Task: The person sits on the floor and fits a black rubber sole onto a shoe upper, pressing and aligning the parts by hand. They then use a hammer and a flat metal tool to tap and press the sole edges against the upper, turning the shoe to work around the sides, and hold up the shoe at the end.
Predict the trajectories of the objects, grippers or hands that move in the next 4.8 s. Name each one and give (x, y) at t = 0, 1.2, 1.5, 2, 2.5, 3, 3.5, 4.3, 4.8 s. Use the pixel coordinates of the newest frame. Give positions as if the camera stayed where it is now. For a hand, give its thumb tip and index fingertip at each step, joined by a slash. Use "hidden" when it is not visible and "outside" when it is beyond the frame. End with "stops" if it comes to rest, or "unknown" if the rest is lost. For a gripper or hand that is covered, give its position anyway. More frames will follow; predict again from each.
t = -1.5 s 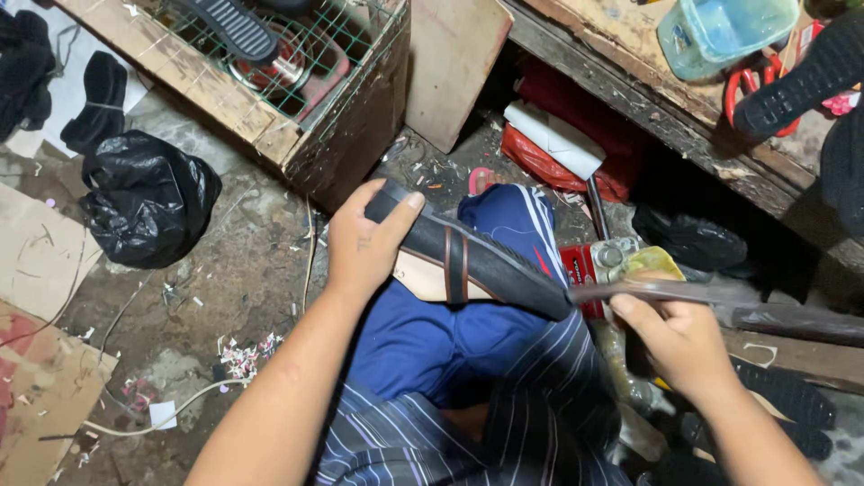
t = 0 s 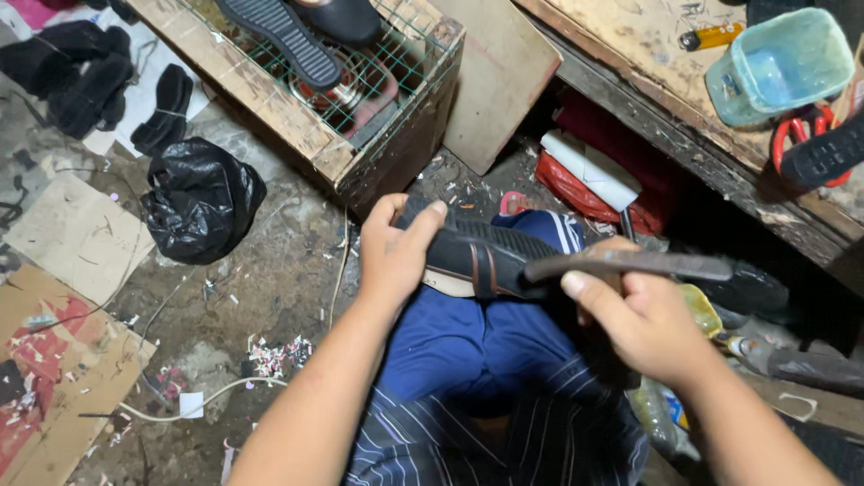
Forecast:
black strap shoe on a wooden last: (475, 259) (509, 255) (519, 260) (517, 259) (510, 259) (521, 263) (534, 262) stops
cobbler's hammer with wooden handle: (624, 267) (616, 335) (769, 282) (686, 334) (568, 279) outside (634, 267) (752, 280) outside
left hand: (444, 210)/(434, 211) (452, 268)/(435, 231) (455, 259)/(446, 232) (454, 253)/(445, 229) (458, 252)/(451, 231) (448, 252)/(443, 233) (486, 292)/(489, 237) (479, 288)/(485, 242) (480, 293)/(485, 246)
right hand: (562, 280)/(559, 275) (554, 361)/(555, 340) (607, 350)/(610, 340) (578, 332)/(590, 309) (587, 351)/(602, 334) (706, 392)/(673, 366) (634, 364)/(640, 327) (702, 367)/(698, 360) (757, 402)/(716, 397)

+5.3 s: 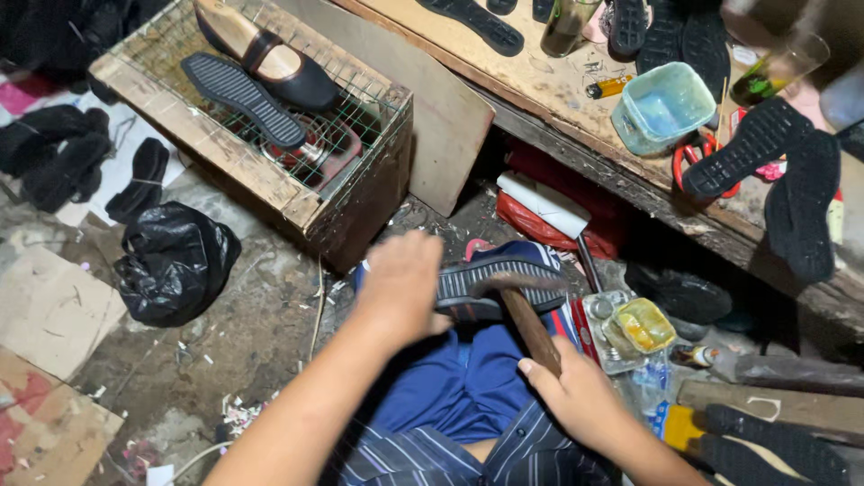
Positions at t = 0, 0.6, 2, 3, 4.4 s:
black strap shoe on a wooden last: (470, 288) (490, 287) (409, 340) (406, 336) (404, 323)
cobbler's hammer with wooden handle: (521, 311) (480, 301) (489, 282) (488, 299) (484, 288)
left hand: (442, 318)/(431, 258) (423, 329)/(402, 278) (405, 266)/(408, 264) (405, 264)/(409, 265) (412, 280)/(418, 251)
right hand: (545, 370)/(558, 362) (513, 370)/(525, 363) (457, 311)/(465, 302) (450, 324)/(456, 325) (435, 296)/(455, 285)

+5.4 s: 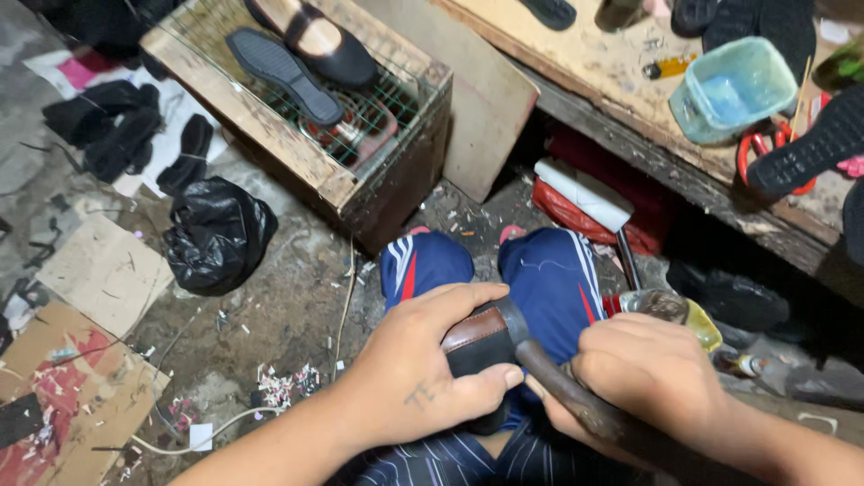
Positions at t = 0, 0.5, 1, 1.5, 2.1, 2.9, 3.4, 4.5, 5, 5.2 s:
black strap shoe on a wooden last: (482, 340) (480, 334) (459, 300) (462, 336) (463, 339) (461, 350) (453, 356) (497, 307) (500, 296) (501, 286)
cobbler's hammer with wooden handle: (614, 421) (578, 409) (635, 347) (591, 395) (609, 380) (639, 354) (614, 396) (615, 422) (590, 422) (578, 408)
left hand: (509, 380)/(502, 288) (502, 360)/(500, 275) (480, 333)/(476, 244) (482, 363)/(485, 281) (473, 369)/(489, 286) (472, 379)/(487, 297) (482, 375)/(491, 291) (483, 296)/(508, 289) (485, 291)/(504, 283) (491, 285)/(510, 279)
right hand: (546, 387)/(589, 387) (537, 376)/(568, 378) (533, 331)/(581, 329) (549, 373)/(567, 351) (533, 370)/(567, 345) (553, 366)/(588, 338) (542, 384)/(568, 355) (558, 399)/(581, 395) (538, 380)/(569, 395) (539, 372)/(567, 382)

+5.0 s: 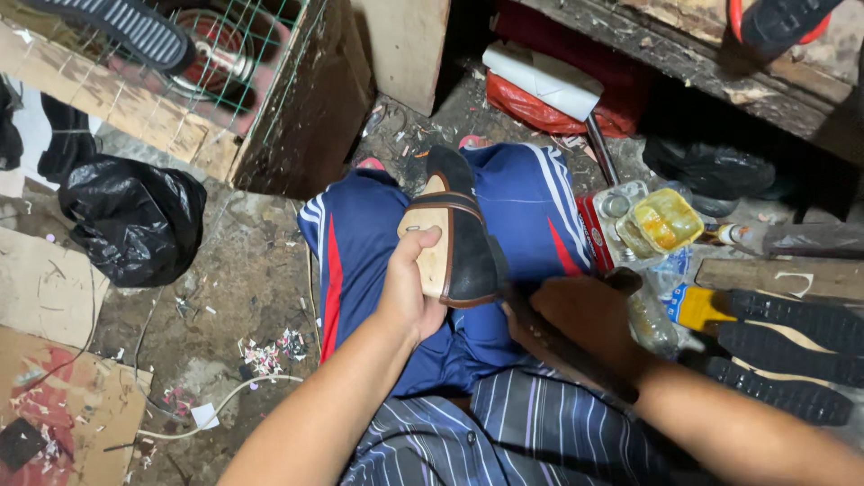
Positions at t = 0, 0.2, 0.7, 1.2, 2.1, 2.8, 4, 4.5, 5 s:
black strap shoe on a wooden last: (452, 232) (451, 221) (454, 219) (455, 225) (306, 292) (311, 292) (314, 299) (316, 297) (304, 292)
cobbler's hammer with wooden handle: (567, 348) (552, 341) (572, 313) (582, 280) (483, 304) (468, 333) (424, 274) (415, 259) (408, 276)
left hand: (432, 232)/(456, 215) (437, 225)/(461, 210) (440, 233)/(465, 213) (443, 245)/(465, 214) (197, 221)/(244, 224) (212, 217)/(246, 222) (208, 224)/(274, 238) (207, 216)/(281, 234) (204, 222)/(239, 225)
right hand: (508, 315)/(543, 324) (506, 312)/(538, 315) (515, 315)/(549, 311) (520, 302)/(527, 299) (450, 322)/(439, 297) (435, 332)/(417, 312) (395, 297)/(387, 275) (386, 284)/(380, 273) (381, 288)/(404, 278)

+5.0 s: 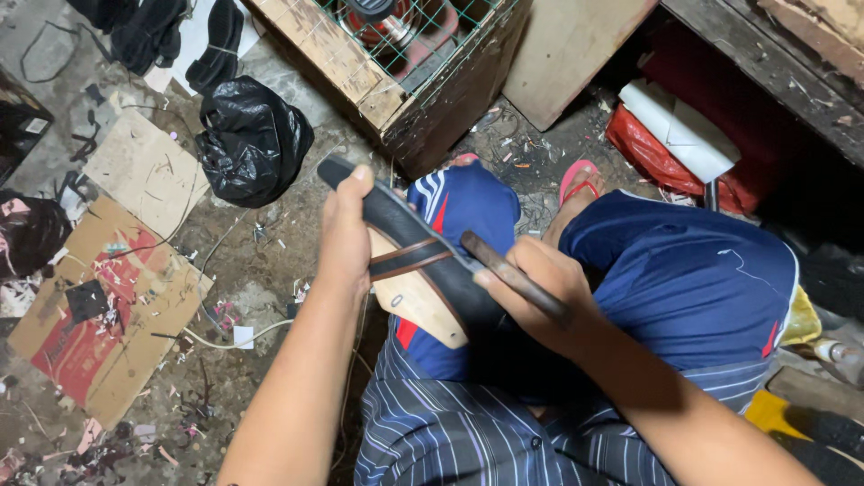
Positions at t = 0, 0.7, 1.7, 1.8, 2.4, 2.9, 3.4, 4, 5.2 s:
black strap shoe on a wooden last: (416, 259) (420, 253) (437, 251) (437, 242) (450, 206) (453, 204) (446, 209) (444, 204) (454, 204)
cobbler's hammer with wooden handle: (516, 278) (571, 338) (512, 251) (521, 233) (580, 282) (553, 306) (560, 294) (540, 295) (541, 363)
left hand: (360, 166)/(379, 178) (377, 143)/(393, 163) (405, 138)/(411, 150) (413, 131)/(422, 148) (448, 213)/(428, 162) (457, 215)/(435, 161) (457, 231)/(417, 170) (459, 221)/(422, 169) (458, 213)/(426, 172)
right hand: (486, 280)/(510, 279) (530, 339)/(549, 333) (479, 258)/(494, 253) (483, 238)/(491, 235) (524, 288)/(538, 287) (509, 325)/(536, 319) (504, 323)/(514, 316) (489, 306)/(523, 301) (502, 339)/(532, 339)

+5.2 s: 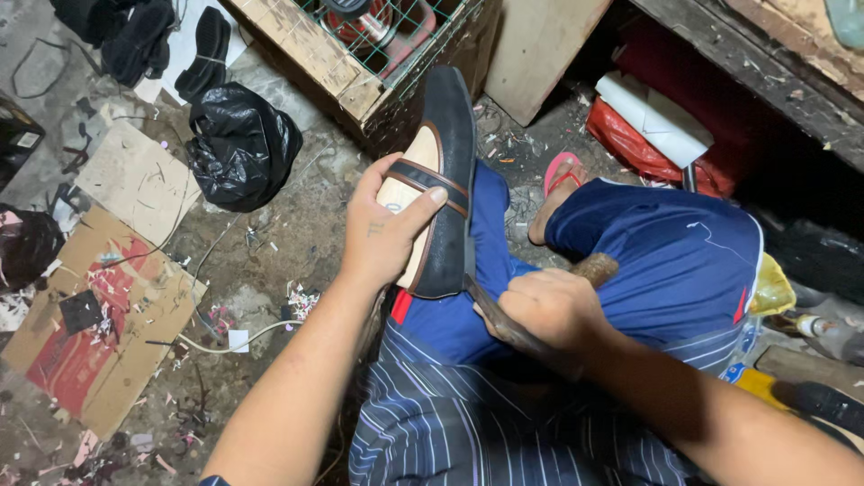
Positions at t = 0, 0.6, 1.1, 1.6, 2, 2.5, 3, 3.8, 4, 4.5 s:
black strap shoe on a wooden last: (435, 189) (439, 228) (444, 296) (440, 292) (448, 290) (455, 286) (450, 281) (481, 271) (495, 279) (532, 272)
cobbler's hammer with wooden handle: (524, 337) (582, 273) (542, 284) (550, 338) (555, 315) (540, 252) (525, 273) (597, 248) (618, 324) (714, 359)
left hand: (439, 197)/(407, 160) (377, 201)/(364, 168) (408, 194)/(394, 198) (412, 192)/(397, 193) (435, 190)/(418, 187) (435, 189)/(414, 179) (436, 185)/(413, 172) (441, 188)/(470, 176) (474, 210)/(490, 183) (583, 319)/(541, 209)
right hand: (487, 316)/(515, 315) (528, 315)/(518, 262) (506, 295)/(504, 288) (508, 334)/(527, 335) (510, 312)/(524, 318) (490, 250)/(490, 244) (484, 270)/(495, 271) (529, 238)/(554, 255) (552, 300)/(571, 306) (647, 357)/(666, 342)

